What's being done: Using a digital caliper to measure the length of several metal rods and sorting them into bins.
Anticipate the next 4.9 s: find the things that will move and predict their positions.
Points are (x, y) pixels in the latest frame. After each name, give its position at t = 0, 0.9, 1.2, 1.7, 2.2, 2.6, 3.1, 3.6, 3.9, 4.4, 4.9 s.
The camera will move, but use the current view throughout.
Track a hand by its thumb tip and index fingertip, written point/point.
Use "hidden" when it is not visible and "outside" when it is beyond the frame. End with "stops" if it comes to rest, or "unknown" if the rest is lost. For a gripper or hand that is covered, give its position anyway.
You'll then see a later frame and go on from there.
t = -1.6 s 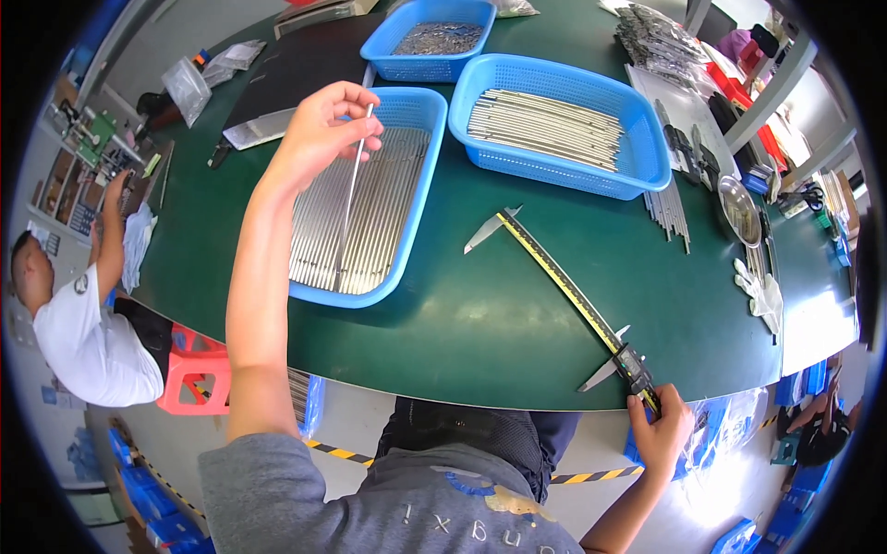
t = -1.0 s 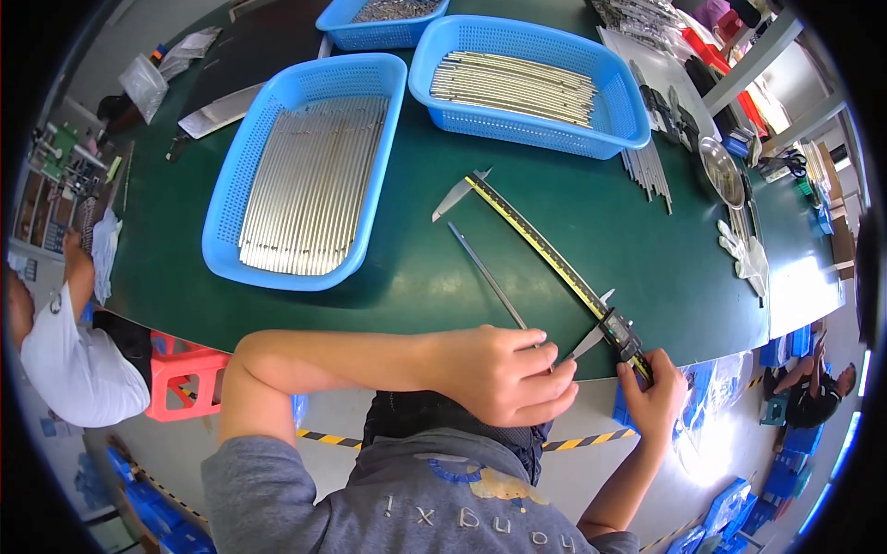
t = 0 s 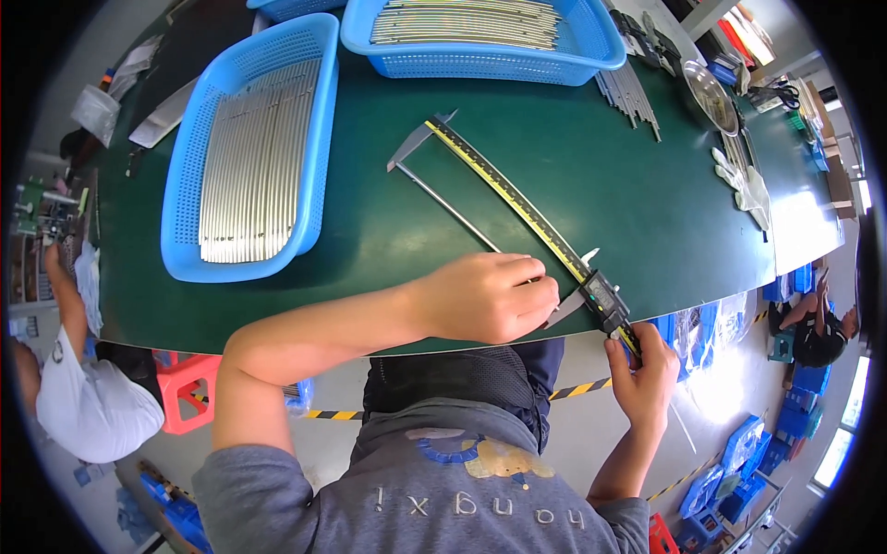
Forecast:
digital caliper: (549, 238) (549, 235) (549, 234) (544, 235) (537, 236) (534, 243) (530, 243) (530, 229) (538, 229) (546, 217) (549, 215)
thin metal rod: (474, 231) (474, 232) (475, 232) (473, 237) (466, 235) (465, 234) (467, 237) (475, 231) (508, 19) hidden hidden
left hand: (535, 304)/(534, 299) (539, 313)/(524, 305) (535, 312)/(521, 306) (520, 315)/(531, 306) (511, 305)/(530, 299) (502, 297)/(530, 289) (492, 290)/(524, 278) (494, 268)/(506, 261) (534, 45)/(551, 35) (409, 16)/(399, 17) (282, 95)/(282, 94)
right hand: (608, 342)/(628, 334) (607, 340)/(629, 335) (608, 339)/(628, 334) (606, 340)/(627, 335) (600, 342)/(623, 338) (590, 338)/(614, 342) (580, 346)/(609, 340) (596, 323)/(624, 331) (598, 318)/(626, 324) (609, 315)/(636, 316) (613, 313)/(641, 320)

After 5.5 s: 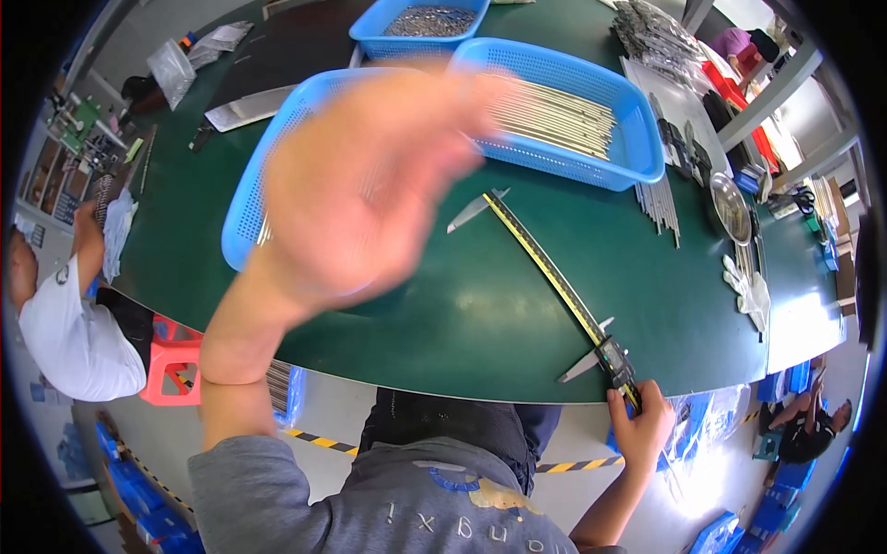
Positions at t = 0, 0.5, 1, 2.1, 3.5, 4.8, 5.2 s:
digital caliper: (575, 305) (572, 300) (571, 301) (554, 309) (553, 312) (563, 294) (563, 299)
thin metal rod: hidden (511, 315) (506, 305) (496, 299) (499, 300) hidden hidden
left hand: (455, 179)/(492, 128) (535, 399)/(565, 399) (535, 388)/(562, 385) (521, 355)/(529, 352) (510, 337)/(527, 333) (347, 129)/(346, 130) (357, 124)/(366, 87)
right hand: (608, 391)/(633, 400) (609, 391)/(632, 398) (609, 391)/(634, 400) (599, 408)/(617, 412) (590, 401)/(616, 407) (610, 392)/(632, 403) (606, 390)/(630, 401)

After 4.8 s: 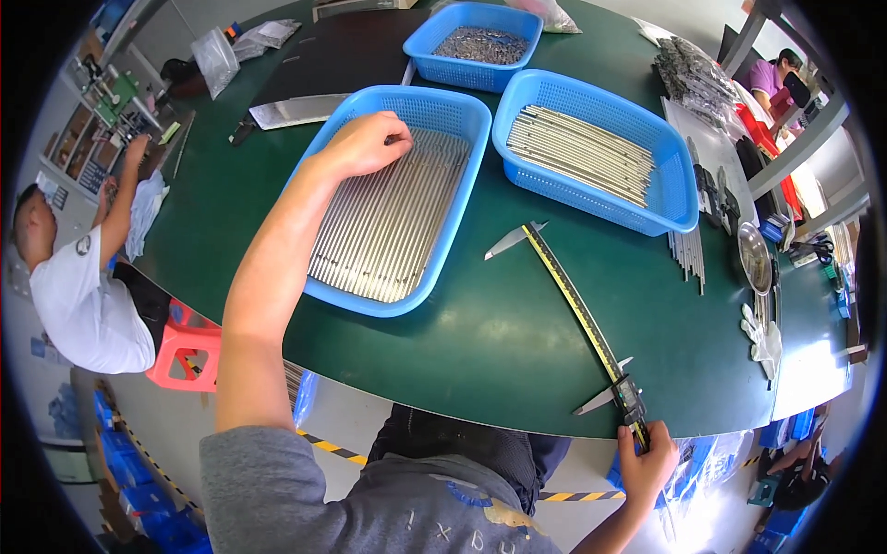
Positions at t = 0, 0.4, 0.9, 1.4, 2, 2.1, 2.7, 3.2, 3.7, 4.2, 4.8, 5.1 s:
digital caliper: (592, 332) (591, 337) (597, 341) (595, 339) (582, 341) (584, 344) (576, 350) (576, 349) (572, 346) (575, 339) (563, 352) (582, 347)
thin metal rod: hidden (398, 191) (544, 352) (538, 335) (527, 328) (530, 331) (530, 333) (531, 333) (524, 332) (620, 345) hidden hidden
left hand: (406, 146)/(404, 147) (433, 150)/(446, 115) (558, 433)/(587, 435) (556, 417)/(582, 414) (543, 390)/(557, 389) (544, 389)/(559, 389) (541, 384)/(563, 380) (540, 377)/(565, 375) (537, 374)/(556, 370) (605, 418)/(619, 415) (665, 254)/(661, 250) (651, 264)/(655, 257)
right hand: (624, 430)/(643, 442) (620, 428)/(642, 440) (620, 428)/(641, 440) (619, 429)/(641, 441) (614, 443)/(630, 446) (612, 445)/(628, 448) (602, 443)/(621, 453) (594, 446)/(619, 453) (594, 437)/(621, 447) (603, 431)/(624, 444) (590, 426)/(615, 438) (608, 433)/(632, 441)

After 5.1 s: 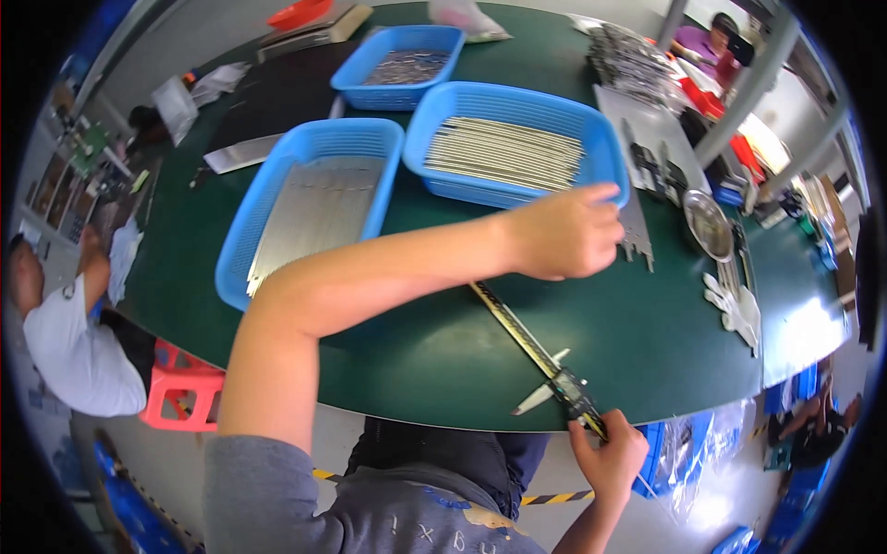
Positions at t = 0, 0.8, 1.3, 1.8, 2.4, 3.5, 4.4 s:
thin metal rod: hidden (351, 232) (473, 321) (464, 342) (465, 341) (457, 336) (501, 277)
left hand: (580, 249)/(582, 241) (358, 169)/(357, 160) (504, 407)/(531, 403) (500, 423)/(515, 414) (503, 416)/(509, 404) (482, 390)/(501, 383) (514, 301)/(542, 293)

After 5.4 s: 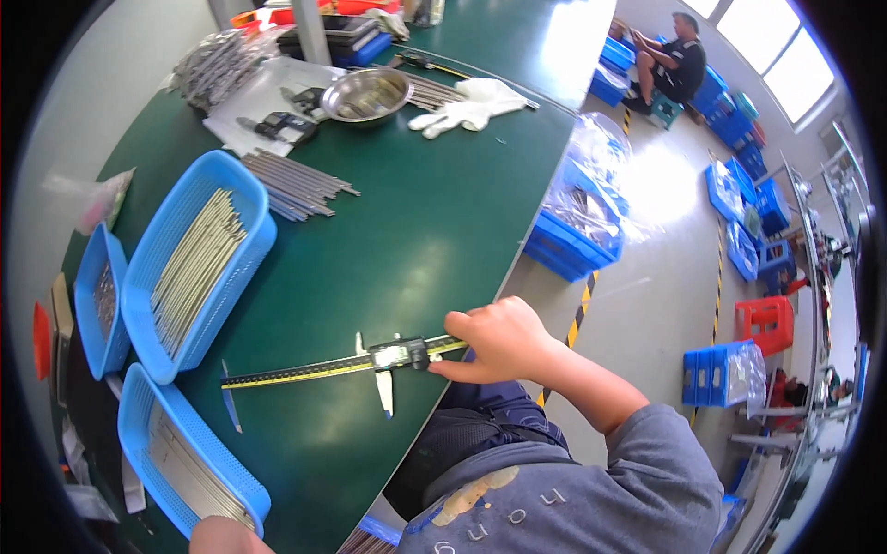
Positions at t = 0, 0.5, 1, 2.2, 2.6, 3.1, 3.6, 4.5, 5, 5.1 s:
digital caliper: (341, 366) (347, 362) (338, 366) (360, 331) (364, 333) (365, 332) (366, 331) (359, 348) (359, 355) (356, 357)
thin metal rod: hidden hidden hidden (205, 457) (295, 443) (317, 418) (318, 416) (316, 409) stops
right hand: (436, 368)/(474, 340) (430, 368)/(468, 341) (432, 364)/(467, 337) (467, 338)/(486, 312) (468, 344)/(484, 315) unknown

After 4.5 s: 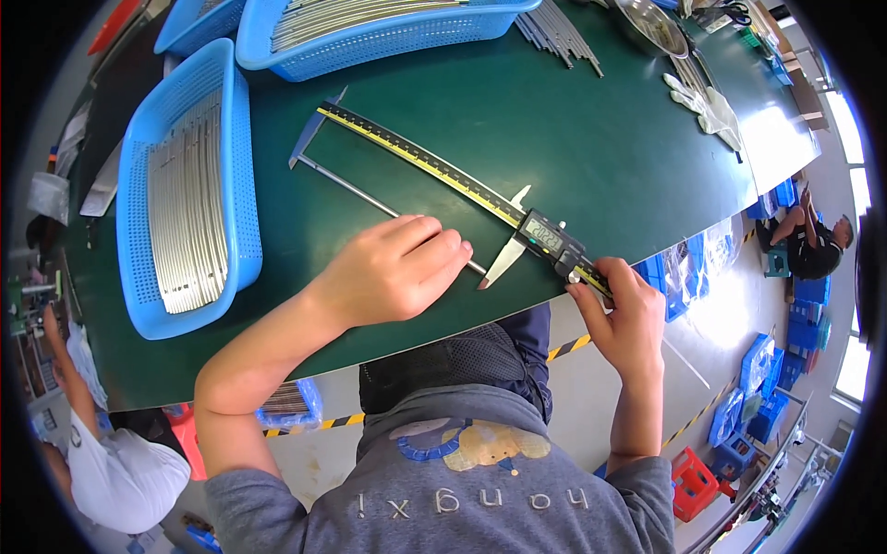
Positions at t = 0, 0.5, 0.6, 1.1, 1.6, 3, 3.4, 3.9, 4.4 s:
thin metal rod: hidden hidden hidden hidden hidden hidden (149, 160) (393, 238) (391, 226)
left hand: (447, 259)/(455, 251) (434, 253)/(462, 234) (429, 253)/(459, 227) (425, 253)/(454, 226) (425, 249)/(434, 238) (229, 104)/(227, 103) (156, 106)/(134, 58) (460, 289)/(499, 313) (468, 297)/(490, 291)
right hand: (571, 287)/(597, 274) (560, 285)/(592, 283) (557, 289)/(592, 281) (549, 294)/(587, 282) (551, 281)/(590, 280) (571, 273)/(604, 271) stops

